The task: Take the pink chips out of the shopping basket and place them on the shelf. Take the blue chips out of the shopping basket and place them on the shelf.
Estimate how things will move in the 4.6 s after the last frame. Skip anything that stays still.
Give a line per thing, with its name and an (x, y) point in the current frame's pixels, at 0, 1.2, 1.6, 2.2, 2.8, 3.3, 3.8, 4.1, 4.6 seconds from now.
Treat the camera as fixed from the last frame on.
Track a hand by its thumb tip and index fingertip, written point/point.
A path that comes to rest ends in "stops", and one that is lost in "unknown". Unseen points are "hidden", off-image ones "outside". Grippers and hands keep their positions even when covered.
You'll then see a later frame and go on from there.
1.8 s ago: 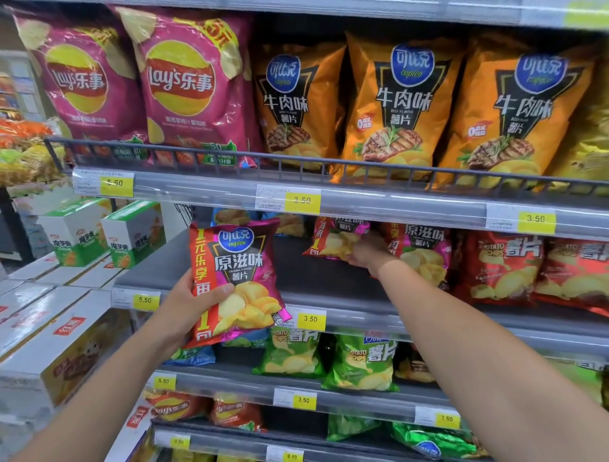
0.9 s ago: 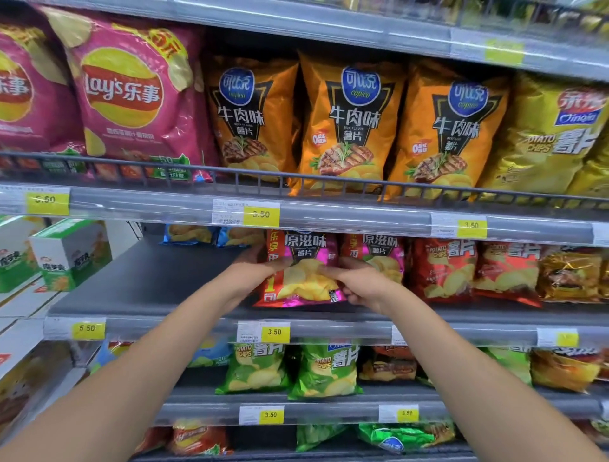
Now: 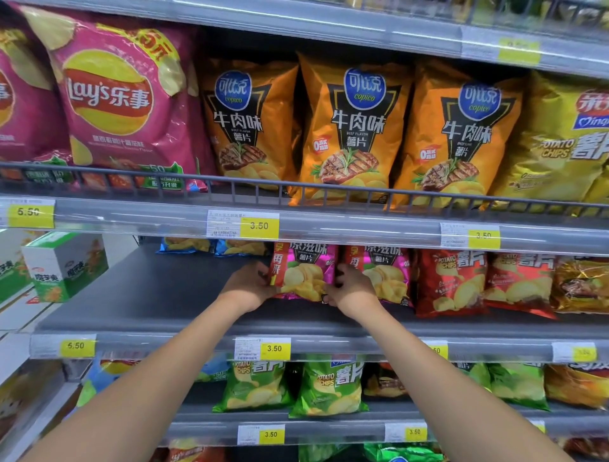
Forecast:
left hand: (285, 288)/(270, 280) (335, 328)/(316, 291) outside/(558, 394) outside unknown
right hand: (322, 285)/(335, 268) (399, 331)/(407, 304) outside unknown

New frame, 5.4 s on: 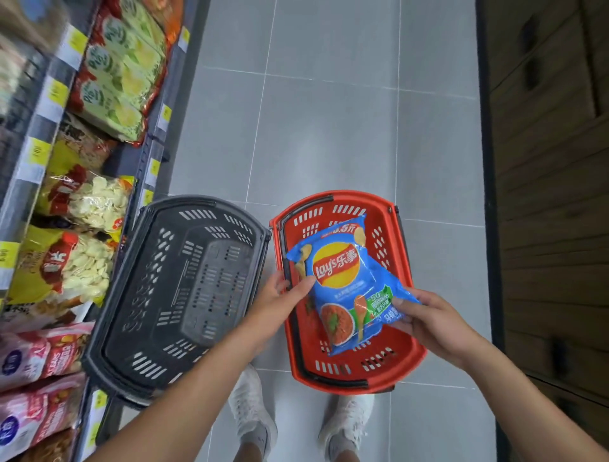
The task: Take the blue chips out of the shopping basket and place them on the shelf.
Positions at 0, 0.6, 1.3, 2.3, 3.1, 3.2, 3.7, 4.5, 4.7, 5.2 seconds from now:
blue Lay's chip bag: (344, 284) (319, 283) (239, 294) (231, 254) hidden hidden hidden hidden hidden hidden
blue Lay's chip bag: hidden hidden (338, 272) (350, 235) hidden hidden hidden hidden hidden hidden
left hand: (322, 283)/(309, 274) (318, 286)/(314, 276) (246, 295)/(237, 282) (222, 257)/(211, 236) unknown
right hand: (392, 303)/(376, 297) (366, 314)/(349, 306) (343, 281)/(362, 282) (353, 266)/(375, 261) unknown

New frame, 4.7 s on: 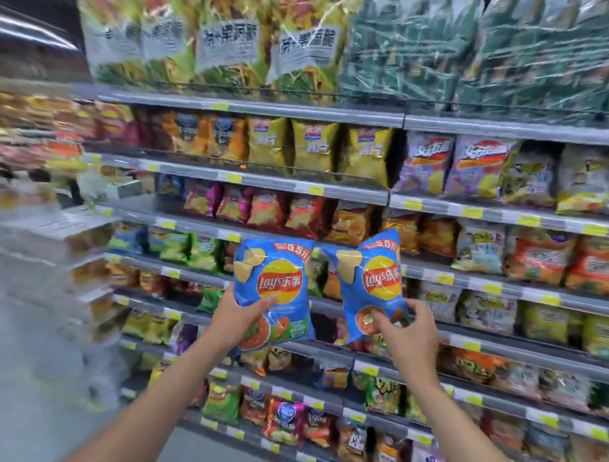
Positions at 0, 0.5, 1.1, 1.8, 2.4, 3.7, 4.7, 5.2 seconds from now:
blue Lay's chip bag: (274, 292) (87, 286) (68, 228) (47, 199) (75, 195) (100, 189) (103, 186) (136, 190)
blue Lay's chip bag: (370, 286) (211, 259) (154, 216) (125, 203) (131, 194) (164, 192) (167, 191) hidden
left hand: (277, 295)/(264, 280) (96, 292)/(85, 283) (72, 227)/(64, 224) (50, 200)/(52, 199) (77, 196)/(82, 193) (101, 188)/(109, 190) (101, 183)/(117, 188) (141, 185)/(146, 190)
right hand: (372, 310)/(393, 307) (211, 280)/(233, 273) (154, 232)/(173, 230) (122, 217)/(134, 217) (130, 196)/(141, 199) (161, 190)/(174, 191) (167, 195)/(177, 190) (144, 194)/(155, 198)

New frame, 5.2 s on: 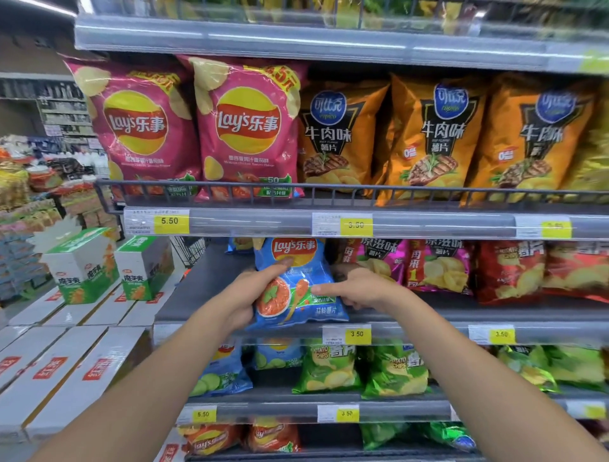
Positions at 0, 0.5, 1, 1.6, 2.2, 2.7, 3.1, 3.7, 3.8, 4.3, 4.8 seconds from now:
blue Lay's chip bag: (295, 281) (296, 271) (299, 271) (297, 266) (299, 262) (294, 266) (294, 266) hidden hidden hidden hidden
left hand: (293, 266)/(290, 269) (291, 285)/(272, 282) (290, 282)/(272, 274) (294, 274)/(275, 269) (298, 272)/(279, 267) (279, 308)/(256, 282) (393, 426)/(374, 357) outside unknown
right hand: (312, 287)/(327, 286) (306, 283)/(324, 265) (335, 273)/(337, 283) (313, 280)/(323, 283) (312, 276)/(325, 273) (349, 307)/(366, 289) outside/(545, 429) unknown

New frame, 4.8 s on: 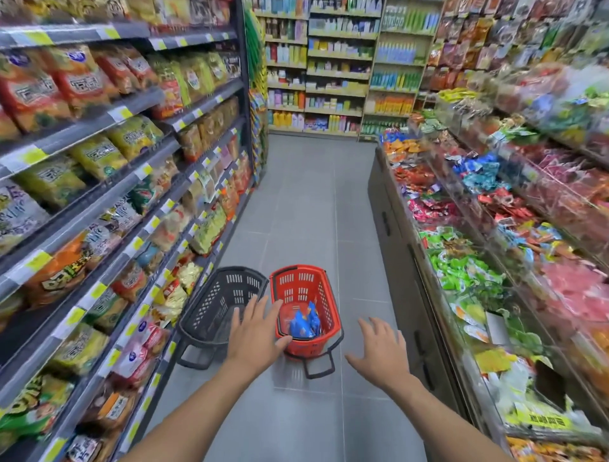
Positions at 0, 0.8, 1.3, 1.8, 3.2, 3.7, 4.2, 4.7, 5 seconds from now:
blue Lay's chip bag: (300, 326) (300, 326) (300, 326) (300, 326) (297, 299) (301, 296) (296, 296) (281, 286) (277, 284)
left hand: (292, 330)/(278, 293) (318, 256)/(309, 239) (314, 285)/(306, 271) (306, 296)/(300, 282) (300, 283)/(300, 285) (294, 277)/(295, 282) (296, 281)/(292, 281) (284, 279)/(276, 274) (282, 278)/(274, 273)
right hand: (345, 348)/(359, 316) (348, 264)/(353, 251) (328, 287)/(329, 280) (310, 318)/(311, 316) (303, 283)/(300, 283) (303, 282)/(306, 283) (301, 281)/(302, 281) (305, 316)/(316, 318) (302, 315)/(313, 312)

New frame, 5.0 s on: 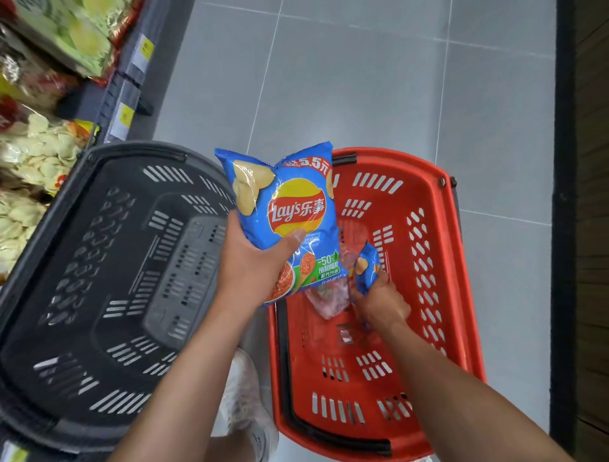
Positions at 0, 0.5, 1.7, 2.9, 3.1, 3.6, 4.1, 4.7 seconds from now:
blue Lay's chip bag: (287, 222) (291, 240) hidden hidden hidden hidden hidden hidden
blue Lay's chip bag: (367, 271) (389, 275) hidden hidden hidden hidden hidden hidden
left hand: (301, 232)/(269, 207) (302, 260)/(266, 227) unknown
right hand: (353, 288)/(380, 274) (398, 293)/(403, 271) unknown

